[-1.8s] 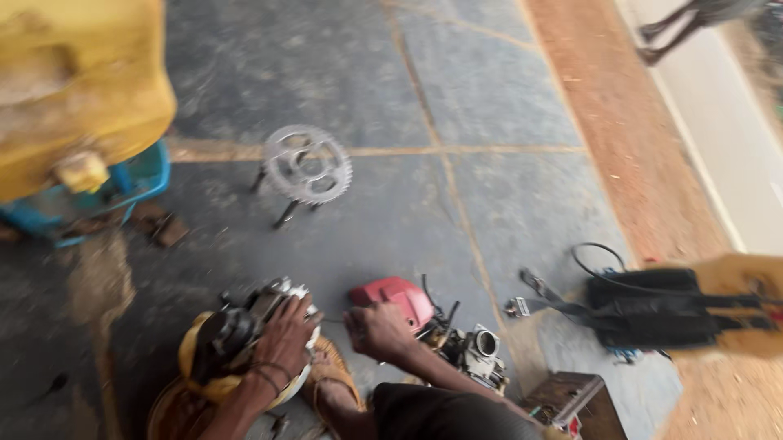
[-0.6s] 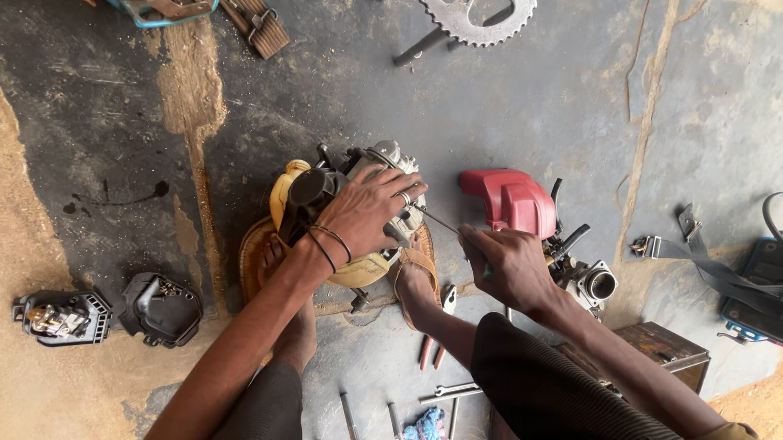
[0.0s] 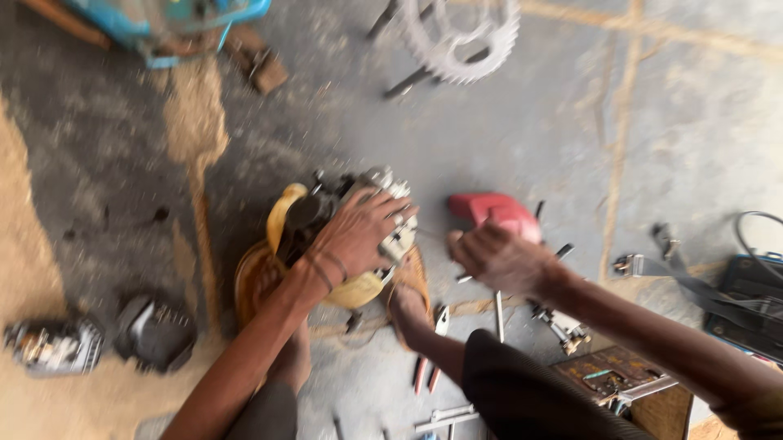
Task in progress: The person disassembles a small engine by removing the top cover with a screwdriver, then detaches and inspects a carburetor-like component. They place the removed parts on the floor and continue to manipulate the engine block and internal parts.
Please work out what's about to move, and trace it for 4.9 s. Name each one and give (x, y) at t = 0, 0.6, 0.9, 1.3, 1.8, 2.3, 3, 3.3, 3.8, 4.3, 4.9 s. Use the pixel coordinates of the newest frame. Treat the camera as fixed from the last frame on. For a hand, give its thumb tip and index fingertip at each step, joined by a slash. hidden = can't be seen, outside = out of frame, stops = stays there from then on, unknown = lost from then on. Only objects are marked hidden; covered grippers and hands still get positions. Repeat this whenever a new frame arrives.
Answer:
teal T-handle screwdriver: (445, 240) (428, 231) (428, 228) (427, 227) (429, 236) (450, 252) (413, 277) (413, 277) (417, 276) (407, 276) (400, 272)
left hand: (400, 269)/(413, 211) (383, 263)/(404, 206) (380, 256)/(406, 202) (378, 252)/(404, 198) (386, 256)/(404, 208) (405, 234)/(398, 211) (399, 226)/(394, 213) (401, 227)/(395, 213) (401, 227)/(393, 216) (401, 229)/(392, 218) (393, 263)/(401, 222)
right hand: (460, 252)/(457, 233) (438, 239)/(444, 235) (437, 235)/(450, 242) (442, 234)/(449, 242) (441, 243)/(446, 245) (474, 263)/(459, 238) (431, 294)/(415, 273) (433, 293)/(424, 278) (438, 291)/(421, 271) (427, 286)/(416, 272) (410, 275)/(415, 264)

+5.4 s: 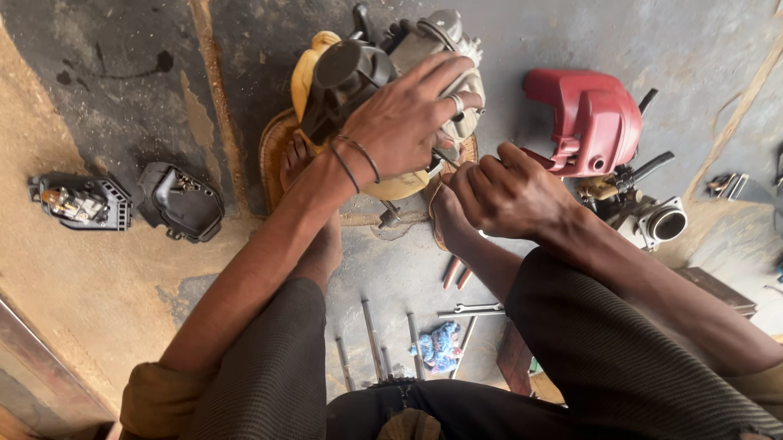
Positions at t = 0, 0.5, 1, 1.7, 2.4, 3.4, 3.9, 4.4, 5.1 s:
small engine with yellow fuel tank: (388, 104) (388, 107) (385, 99) (400, 100) (395, 115) (411, 30) (399, 28) stops
teal T-handle screwdriver: (456, 167) (444, 165) (452, 172) (477, 171) outside (577, 0) stops
left hand: (432, 127)/(472, 103) (440, 142)/(468, 112) (449, 134)/(461, 90) (399, 69)/(397, 64) (395, 90)/(336, 42) (371, 144)/(331, 42) (410, 143)/(332, 73) (408, 161)/(354, 93) (377, 140)/(357, 122)
right hand: (462, 178)/(476, 173) (458, 174)/(473, 176) (480, 190)/(470, 174) (475, 219)/(492, 202) (531, 49)/(543, 19) (475, 106)/outside (471, 103)/outside (468, 87)/(419, 12) (477, 100)/(427, 26)

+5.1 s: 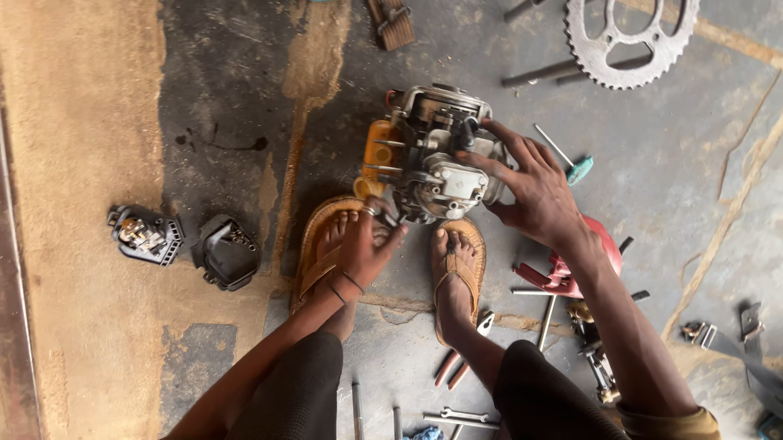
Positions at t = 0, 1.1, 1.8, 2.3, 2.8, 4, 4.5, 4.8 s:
left hand: (405, 224)/(392, 209) (398, 143)/(402, 139) (370, 163)/(378, 163) (372, 179)/(401, 151) (384, 187)/(394, 165) (373, 193)/(374, 172) (363, 198)/(370, 186) (356, 194)/(369, 183)
right hand: (488, 209)/(461, 155) (446, 173)/(452, 136) (456, 177)/(441, 149) (455, 184)/(450, 152) (459, 191)/(453, 155) (451, 189)/(450, 159) (453, 189)/(452, 158) (438, 195)/(448, 149)

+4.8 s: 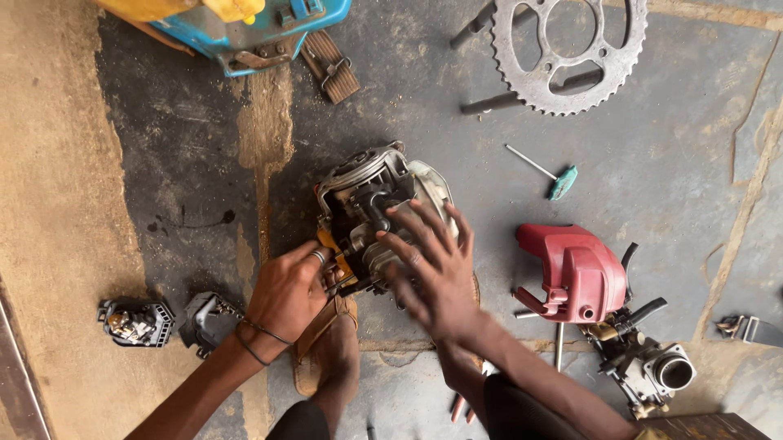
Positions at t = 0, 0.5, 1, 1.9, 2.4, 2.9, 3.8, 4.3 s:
small engine with yellow fuel tank: (384, 218) (374, 219) (370, 218) (375, 213) (376, 217) (369, 215) (367, 219) (390, 200)
left hand: (310, 273)/(323, 259) (326, 278)/(334, 286) (333, 297)/(334, 302) (320, 305)/(324, 297) (360, 312)/(352, 309) (352, 314)/(358, 294) (305, 292)/(312, 262) (383, 258)/(366, 205)
right hand: (379, 276)/(381, 231) (370, 301)/(385, 227) (380, 290)/(386, 228) (388, 290)/(397, 225) (382, 288)/(392, 224) (375, 281)/(391, 220) (388, 290)/(415, 225) (435, 260)/(420, 193)

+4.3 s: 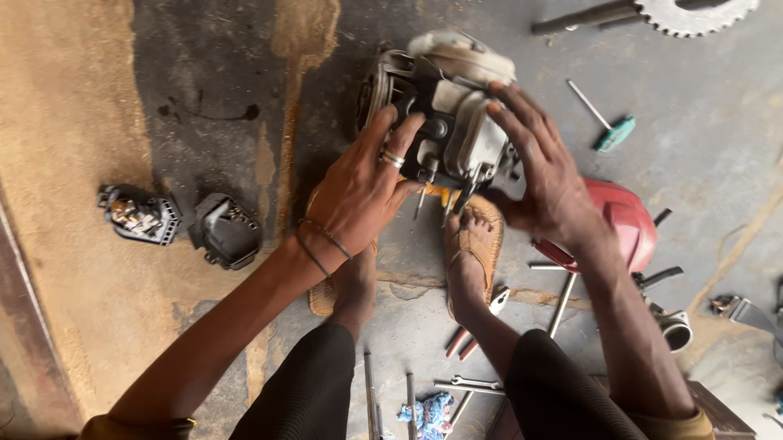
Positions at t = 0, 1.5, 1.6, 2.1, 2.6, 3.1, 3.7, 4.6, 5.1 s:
small metal carburetor: (135, 216) (116, 223) (107, 229) (301, 270) (415, 251) (438, 235) (445, 237) hidden hidden
left hand: (417, 186)/(416, 116) (154, 238)/(123, 199) (146, 245)/(107, 205) (300, 298)/(298, 239) (409, 255)/(400, 231) (427, 260)/(415, 223) (426, 254)/(422, 216) unknown
right hand: (477, 195)/(493, 104) (521, 222)/(516, 183) (518, 225)/(513, 186) (431, 291)/(410, 239) (426, 276)/(429, 227) (455, 257)/(453, 218) (455, 260)/(459, 215) (452, 245)/(453, 209) (438, 222)/(436, 204)

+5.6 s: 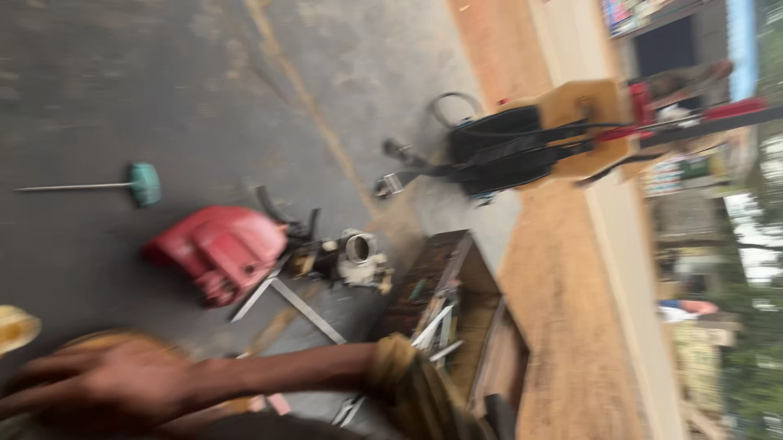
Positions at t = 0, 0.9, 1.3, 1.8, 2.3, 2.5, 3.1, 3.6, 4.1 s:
small metal carburetor: hidden (61, 404) (57, 406) (67, 397) (68, 392) (68, 391) (71, 377) (54, 373) (33, 376)
right hand: (89, 406)/(35, 394) (102, 407)/(60, 390) (100, 404)/(60, 379) (106, 391)/(74, 367) (107, 381)/(76, 356) (109, 375)/(79, 352) (104, 369)/(78, 346) (91, 369)/(66, 344) (75, 364)/(54, 340)

